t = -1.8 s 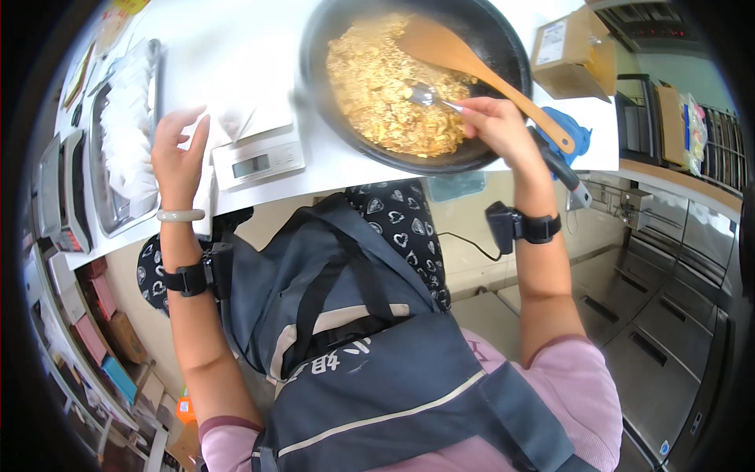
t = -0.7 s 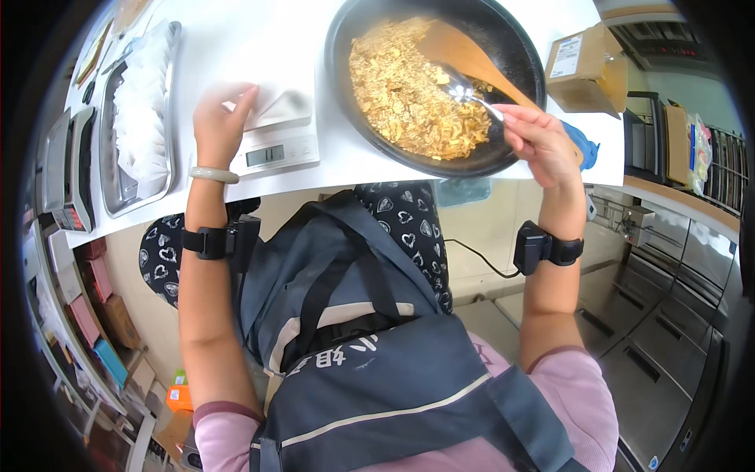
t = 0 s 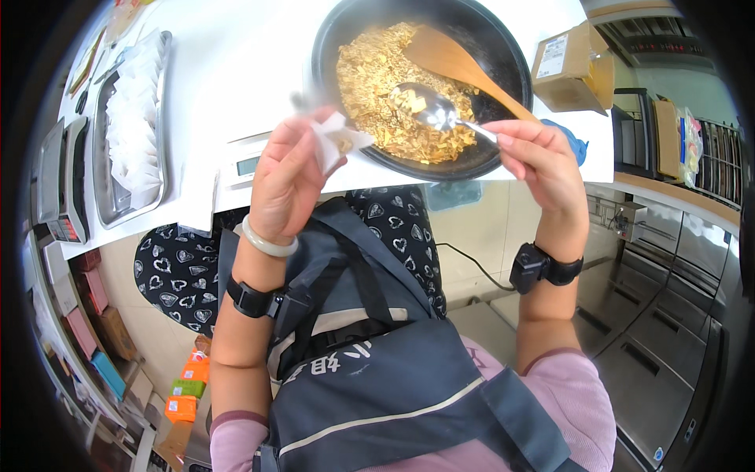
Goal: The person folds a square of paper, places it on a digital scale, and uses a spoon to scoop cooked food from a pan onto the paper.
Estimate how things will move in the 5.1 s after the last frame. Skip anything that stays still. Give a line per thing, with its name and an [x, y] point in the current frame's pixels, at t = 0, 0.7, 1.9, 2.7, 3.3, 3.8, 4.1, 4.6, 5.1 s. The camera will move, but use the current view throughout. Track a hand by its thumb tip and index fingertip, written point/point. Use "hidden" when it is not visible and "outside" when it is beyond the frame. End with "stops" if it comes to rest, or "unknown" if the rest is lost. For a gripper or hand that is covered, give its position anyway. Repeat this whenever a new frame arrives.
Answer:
metal spoon: [441, 114] [431, 173] [439, 192] [424, 170] [451, 108] [451, 108] [449, 112] [448, 110] [457, 112]
white paper pouch: [337, 140] [361, 165] [387, 185] [366, 166] [269, 107] [242, 119] [242, 119] [244, 114] [191, 117]
left hand: [302, 130]/[314, 117] [328, 150]/[336, 120] [365, 155]/[386, 136] [367, 185]/[373, 131] [252, 96]/[252, 86] [215, 95]/[212, 85] [221, 86]/[219, 77] [249, 80]/[242, 66] [184, 107]/[180, 107]
right hand: [501, 134]/[482, 121] [495, 185]/[474, 181] [471, 193]/[453, 185] [481, 179]/[462, 163] [491, 134]/[477, 122] [482, 134]/[472, 123] [480, 134]/[471, 124] [480, 131]/[471, 122] [487, 137]/[478, 125]

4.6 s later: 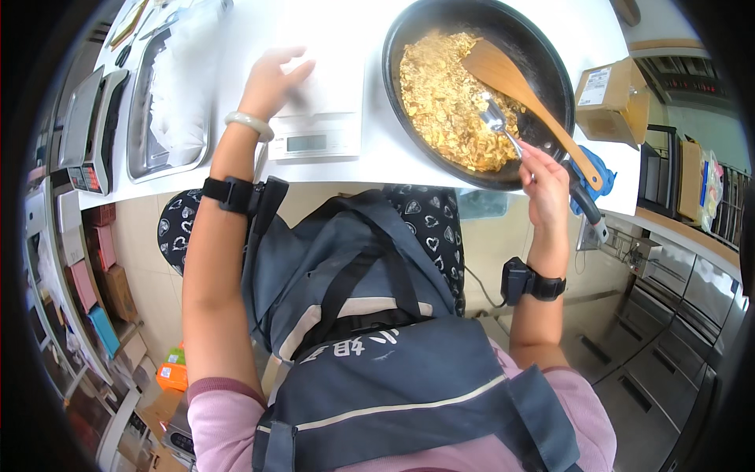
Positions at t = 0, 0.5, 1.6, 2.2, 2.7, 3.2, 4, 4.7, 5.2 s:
metal spoon: [499, 124] [507, 127] [504, 125] [485, 124] stops
white paper pouch: [298, 94] [246, 87] [175, 126] hidden hidden hidden hidden hidden hidden
white paper pouch: hidden hidden hidden [259, 140] [234, 94] [327, 148] [379, 188] [377, 183] [373, 200]
left hand: [310, 62]/[302, 47] [242, 75]/[236, 75] [165, 131]/[150, 118] [262, 122]/[256, 120] [220, 90]/[218, 83] [298, 140]/[302, 145] [384, 197]/[375, 177] [364, 181]/[365, 170] [373, 201]/[366, 177]
right hand: [524, 148]/[516, 138] [528, 155]/[521, 142] [522, 146]/[517, 137] [505, 144]/[499, 137] [499, 140]/[498, 134] [490, 137]/[496, 126] [383, 195]/[398, 191] [379, 194]/[390, 184] [380, 205]/[377, 196]

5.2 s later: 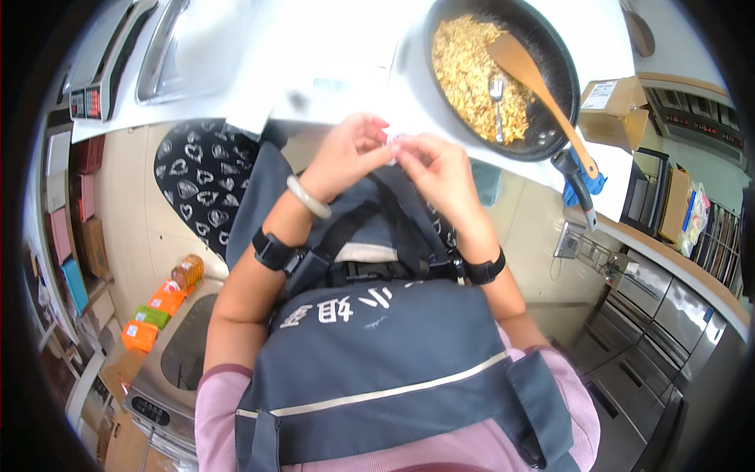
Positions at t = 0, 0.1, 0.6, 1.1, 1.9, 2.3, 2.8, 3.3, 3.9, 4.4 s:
metal spoon: [497, 100] [497, 100] [497, 100] [497, 100] [497, 100] [497, 100] [497, 100] [500, 96] [546, 75] [571, 86]
wooden spatula: [534, 81] [534, 81] [534, 81] [534, 81] [534, 81] [534, 81] [534, 81] [534, 81] [532, 81] [567, 76]
white paper pouch: [393, 146] [389, 147] [385, 142] [381, 129] [400, 144] [395, 148] [383, 134] [382, 141] [386, 144] [387, 146]
left hand: [393, 147]/[389, 124] [388, 144]/[384, 124] [378, 140]/[375, 137] [386, 146]/[379, 145] [394, 147]/[408, 116] [396, 159]/[411, 126] [375, 128]/[380, 115] [371, 133]/[369, 126] [375, 135]/[371, 130] [377, 137]/[374, 131]
right hand: [399, 151]/[397, 143] [398, 149]/[395, 141] [395, 148]/[396, 145] [394, 146]/[394, 112] [402, 139]/[392, 128] [398, 144]/[389, 135] [428, 135]/[419, 123] [498, 114]/[505, 112] [546, 93]/[560, 83] [587, 94]/[593, 96]

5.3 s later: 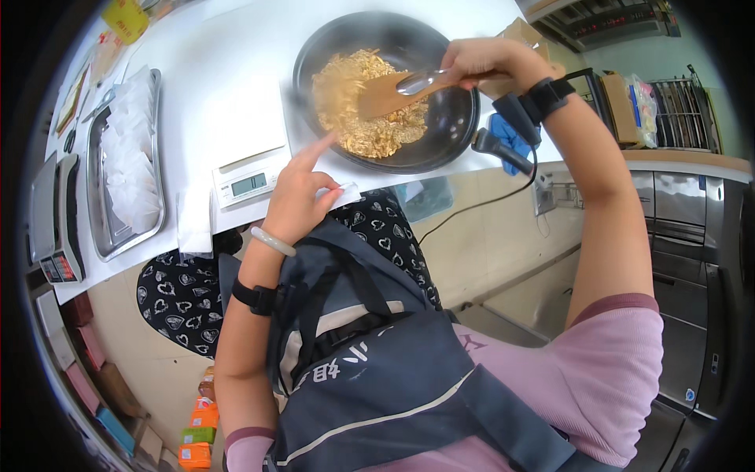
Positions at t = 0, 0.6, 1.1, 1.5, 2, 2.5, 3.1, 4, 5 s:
metal spoon: [419, 83] [414, 93] [465, 85] [421, 77] [442, 79] [417, 113] [398, 116] [414, 105] [411, 124]
wooden spatula: [415, 87] [410, 98] [467, 86] [422, 79] [434, 85] [442, 86] stops
white paper pouch: [341, 196] [344, 196] [344, 198] [345, 198] [350, 197] [354, 201] [330, 135] [375, 117] [248, 137]
left hand: [336, 190]/[332, 187] [337, 193]/[335, 188] [338, 194]/[336, 188] [338, 194]/[336, 188] [340, 193]/[339, 187] [345, 201]/[346, 192] [312, 138]/[309, 132] [363, 117]/[362, 112] [229, 136]/[224, 127]
right hand: [451, 80]/[457, 84] [437, 89]/[445, 96] [485, 86]/[496, 92] [443, 80]/[452, 88] [460, 73]/[460, 63] [435, 120]/[433, 122] [406, 115]/[402, 117] [438, 105]/[433, 108] [432, 129]/[430, 129]

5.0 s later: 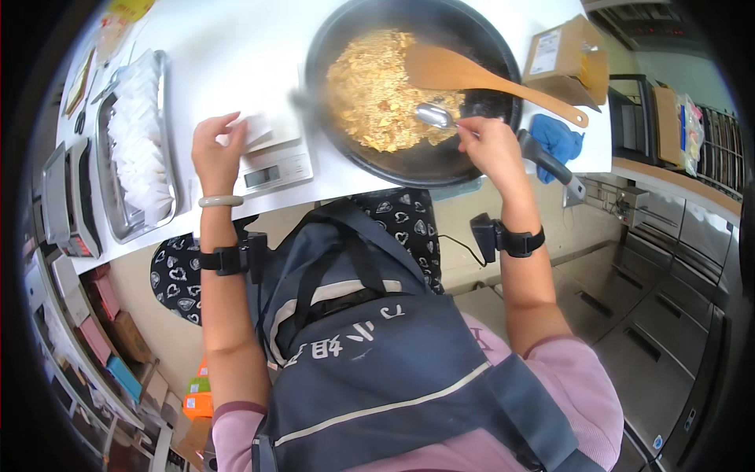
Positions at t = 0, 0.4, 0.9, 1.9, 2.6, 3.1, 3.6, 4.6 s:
metal spoon: [440, 119] [438, 116] [440, 116] [444, 114] [452, 120] [446, 116] [433, 104] [426, 122]
white paper pouch: [256, 127] [247, 134] [247, 134] [92, 176] [114, 135] [113, 112] hidden hidden
clear plastic packet of pouches: [208, 206] [208, 206] [208, 206] [208, 206] [208, 206] [208, 206] [207, 195] [215, 180]
left hand: [239, 122]/[233, 112] [217, 130]/[213, 120] [237, 121]/[234, 108] [93, 182]/[93, 181] [109, 133]/[110, 136] [112, 111]/[112, 111] [209, 207]/[197, 197] [222, 196]/[200, 178]

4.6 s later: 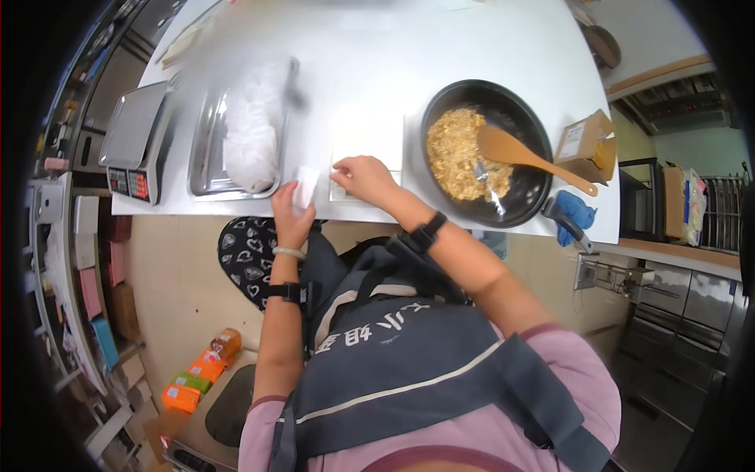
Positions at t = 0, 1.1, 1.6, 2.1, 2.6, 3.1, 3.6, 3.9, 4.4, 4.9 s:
white paper pouch: hidden [310, 176] [332, 177] [351, 189] [347, 204] [348, 209] [355, 201] [359, 197] [368, 199] [383, 201]
left hand: [307, 204]/[294, 182] [314, 208]/[303, 186] [316, 187]/[321, 181] [339, 199]/[341, 199] [347, 207]/[346, 208] [354, 207]/[351, 205] [369, 207]/[364, 202] [381, 211]/[381, 188] [346, 185]/[331, 173] [388, 215]/[386, 196]
right hand: [334, 173]/[338, 169] [315, 159]/[323, 159] [348, 158]/[347, 169] [368, 180]/[364, 181] [351, 207]/[356, 192] [359, 202]/[361, 205] [362, 192]/[359, 189] [369, 191]/[364, 192] [376, 207]/[368, 200] [380, 200]/[375, 198]

